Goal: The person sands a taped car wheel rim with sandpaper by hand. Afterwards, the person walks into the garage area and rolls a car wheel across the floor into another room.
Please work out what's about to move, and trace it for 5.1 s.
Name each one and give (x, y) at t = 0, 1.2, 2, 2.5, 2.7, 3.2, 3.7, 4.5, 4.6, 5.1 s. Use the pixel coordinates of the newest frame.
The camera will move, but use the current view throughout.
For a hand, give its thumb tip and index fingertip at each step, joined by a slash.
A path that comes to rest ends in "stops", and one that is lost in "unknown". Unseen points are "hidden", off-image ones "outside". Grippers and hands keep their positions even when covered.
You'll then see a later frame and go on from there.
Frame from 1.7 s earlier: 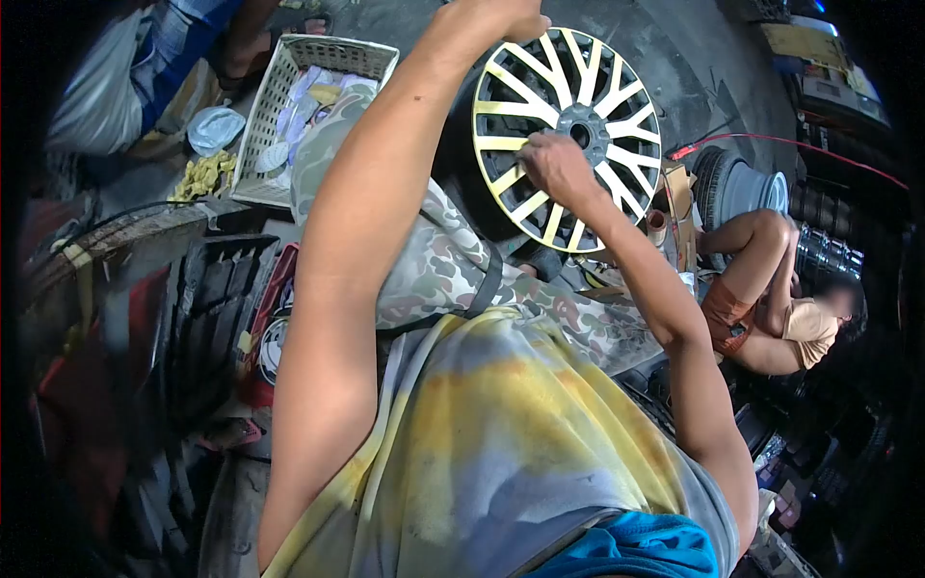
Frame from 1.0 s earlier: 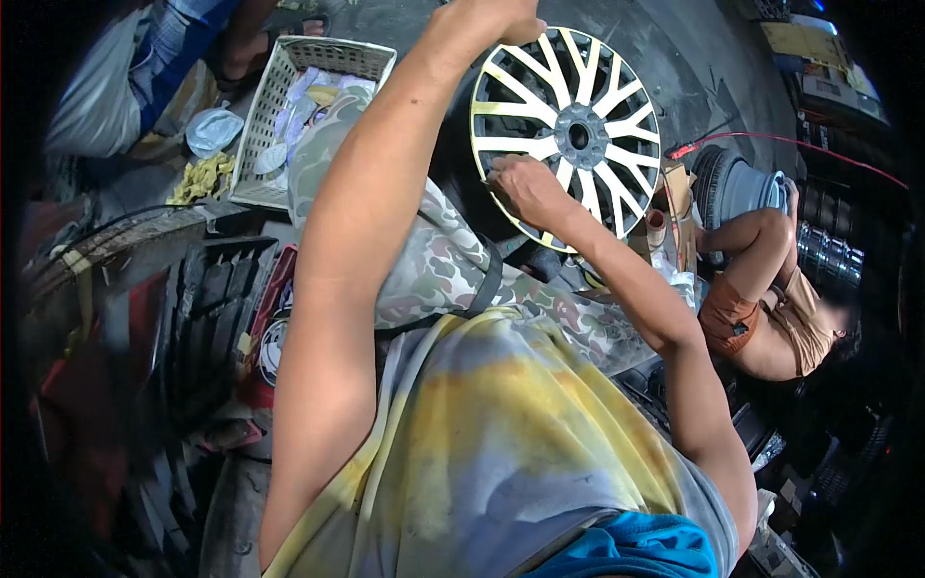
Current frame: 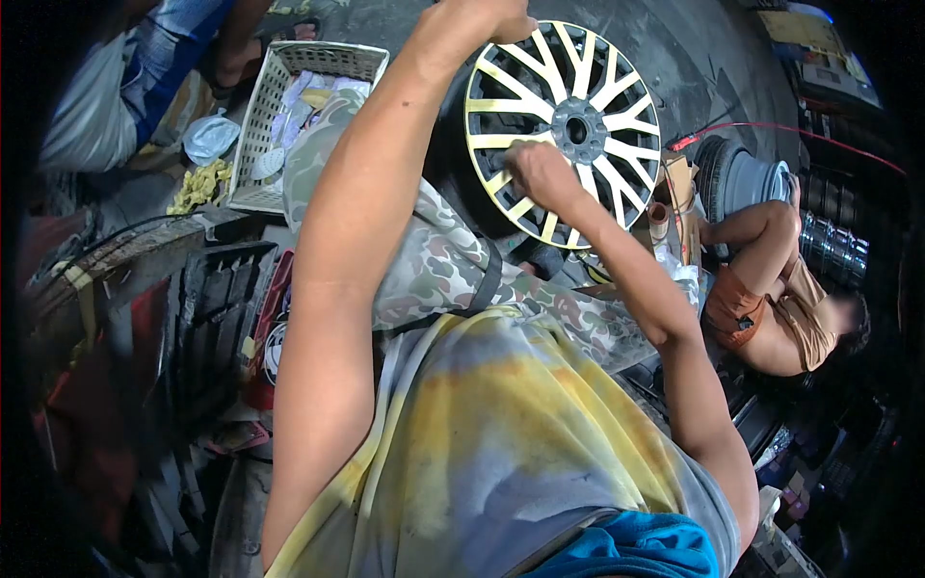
masking-taped car wheel rim: (565, 133) (570, 131) (591, 137) (587, 134) stops
small purple sandpaper piece: (509, 163) (557, 142) (486, 163) (494, 173) (486, 152) (490, 179) (488, 168) (546, 170) (529, 188) (547, 172)
left hand: (523, 15)/(505, 14) (524, 18)/(500, 17) (546, 38)/(528, 35) (525, 39)/(509, 29) (530, 38)/(515, 28) (530, 38)/(516, 29) (520, 31)/(504, 21) (525, 29)/(509, 29) stops
right hand: (514, 166)/(516, 161) (557, 147)/(563, 148) (489, 171)/(488, 163) (494, 173)/(492, 172) (489, 152)/(486, 160) (496, 188)/(491, 186) (492, 167)/(495, 173) (550, 175)/(557, 175) (533, 194)/(540, 191) (541, 186)/(549, 187)

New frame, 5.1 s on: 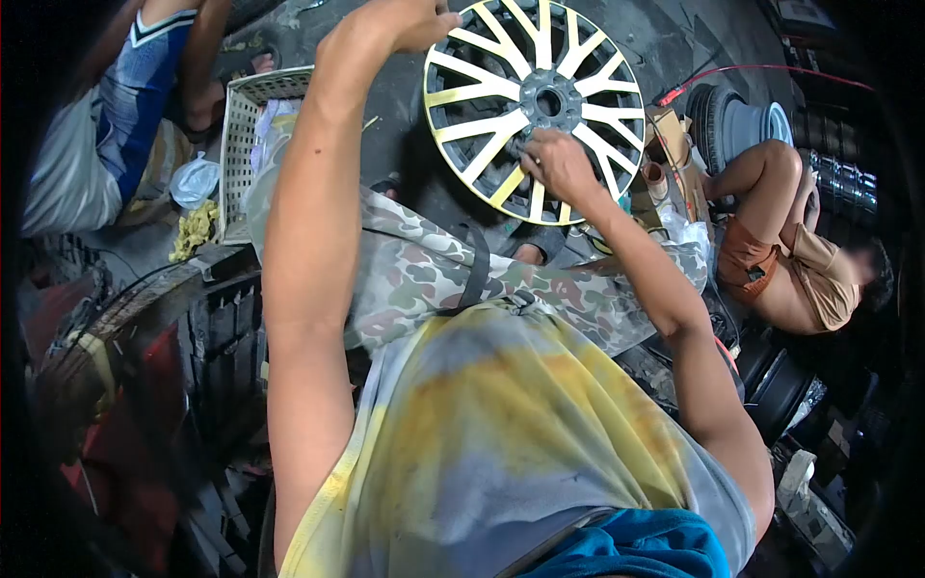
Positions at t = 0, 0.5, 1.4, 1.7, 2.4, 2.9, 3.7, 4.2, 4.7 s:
small purple sandpaper piece: (522, 152) (516, 160) (533, 125) (532, 124) (528, 135) (492, 183) (564, 109) (524, 212) (529, 181)
left hand: (452, 15)/(437, 20) (445, 15)/(428, 17) (446, 16)/(432, 20) (443, 14)/(432, 18) (444, 14)/(433, 20) (443, 12)/(433, 18) (453, 19)/(443, 21) (471, 20)/(457, 24) (480, 25)/(464, 31)
right hand: (518, 167)/(527, 166) (522, 162)/(528, 159) (537, 126)/(535, 116) (539, 128)/(534, 118) (539, 139)/(539, 133) (502, 194)/(505, 188) (566, 109)/(570, 105) (531, 224)/(528, 211) (544, 195)/(537, 179)

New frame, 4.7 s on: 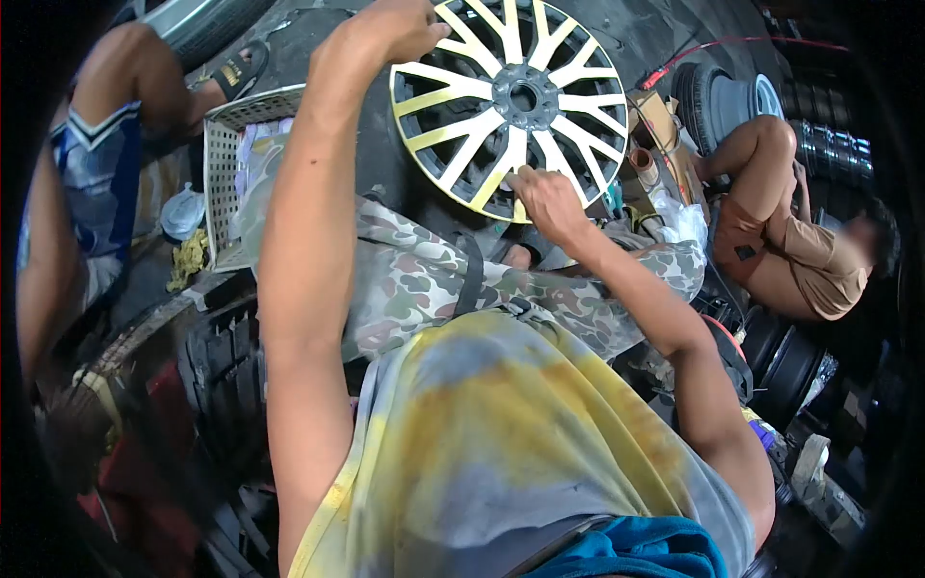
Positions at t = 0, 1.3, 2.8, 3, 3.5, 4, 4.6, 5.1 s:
masking-taped car wheel rim: (515, 103) (506, 110) (520, 99) (537, 108) (579, 123) (574, 118) (550, 105) (526, 98)
small purple sandpaper piece: (510, 179) (515, 200) (552, 55) (698, 131) (685, 156) (686, 155) (629, 171) (546, 91)
left hand: (436, 27)/(423, 35) (418, 28)/(407, 33) (444, 109)/(434, 90) (463, 147)/(455, 81) (471, 129)/(461, 79) (543, 105)/(528, 63) (485, 52)/(485, 32) (477, 43)/(459, 36)
right hand: (526, 192)/(518, 177) (534, 205)/(526, 201) (561, 94)/(550, 63) (704, 135)/(703, 122) (689, 159)/(688, 151) (683, 155)/(688, 153) (628, 171)/(629, 163) (547, 92)/(546, 80)

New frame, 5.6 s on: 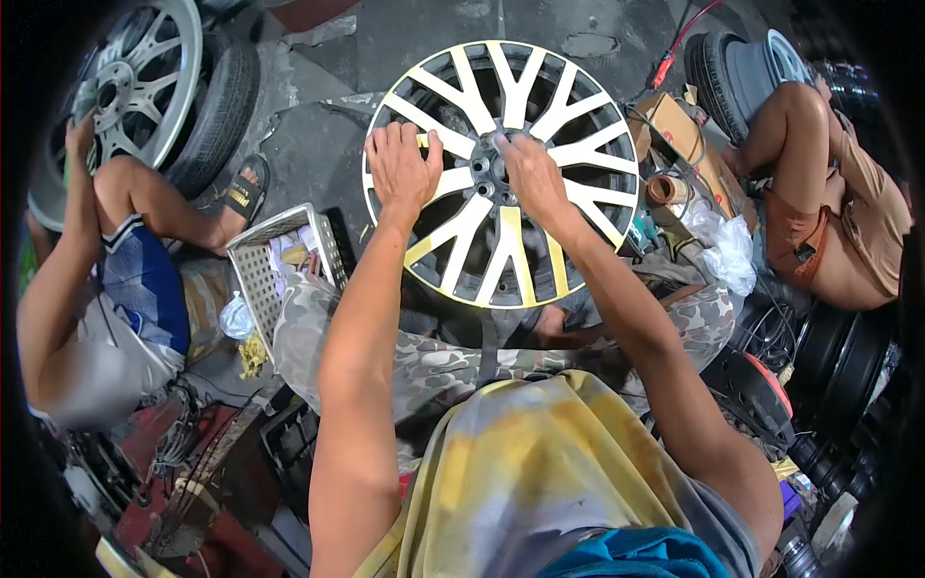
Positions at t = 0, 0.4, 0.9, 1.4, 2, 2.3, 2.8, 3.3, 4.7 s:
small purple sandpaper piece: (502, 137) (505, 143) (502, 137) (505, 139) (518, 171) (506, 172) (485, 168) (486, 170) (503, 161)
right hand: (510, 155)/(503, 139) (519, 164)/(509, 147) (511, 152)/(501, 134) (509, 149)/(504, 135) (512, 180)/(508, 169) (499, 173)/(501, 170) (479, 168)/(493, 168) (478, 169)/(490, 174) (490, 158)/(502, 167)

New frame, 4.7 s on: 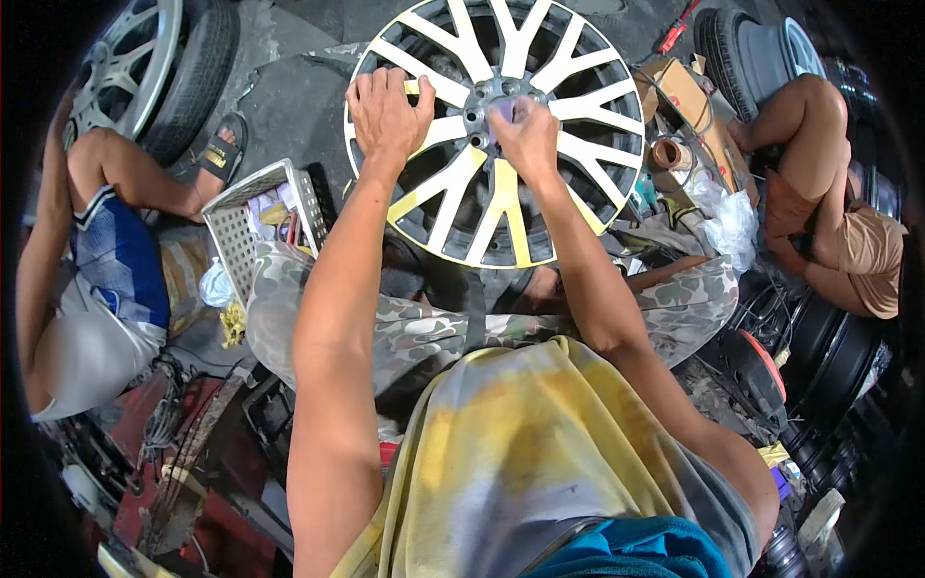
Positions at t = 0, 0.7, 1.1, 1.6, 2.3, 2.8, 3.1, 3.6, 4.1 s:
small purple sandpaper piece: (500, 111) (482, 108) (526, 108) (583, 242) (622, 161) (615, 172) (612, 175) (608, 177) (619, 179)
left hand: (425, 75)/(402, 77) (425, 76)/(404, 77) (425, 76)/(403, 76) (427, 76)/(404, 77) (421, 160)/(392, 152) (425, 177)/(397, 134) (413, 163)/(394, 129) (446, 141)/(437, 123) (352, 104)/(327, 104)
right hand: (486, 107)/(499, 117) (469, 100)/(481, 109) (519, 109)/(534, 107) (574, 239)/(578, 235) (612, 155)/(623, 154) (603, 168)/(616, 164) (601, 172)/(614, 163) (600, 173)/(614, 163) (609, 172)/(620, 171)

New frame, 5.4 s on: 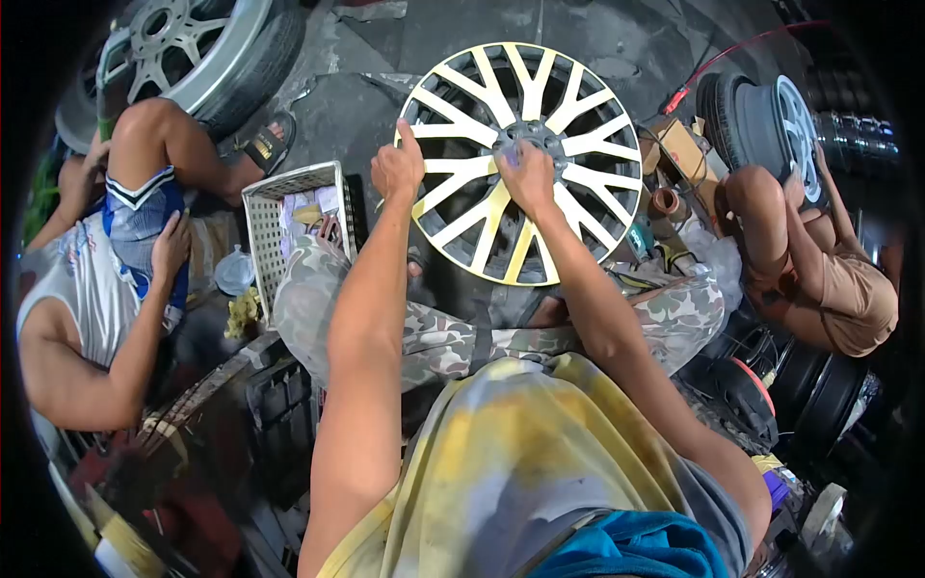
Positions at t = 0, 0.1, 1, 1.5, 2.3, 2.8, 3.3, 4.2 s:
small purple sandpaper piece: (512, 153) (512, 158) (517, 134) (539, 148) (546, 169) (537, 167) (551, 171) (527, 164)
right hand: (499, 153)/(515, 157) (502, 158)/(517, 164) (502, 130)/(517, 133) (529, 144)/(540, 147) (533, 170)/(541, 165) (533, 167)/(542, 158) (543, 178)/(551, 169) (521, 166)/(533, 163)

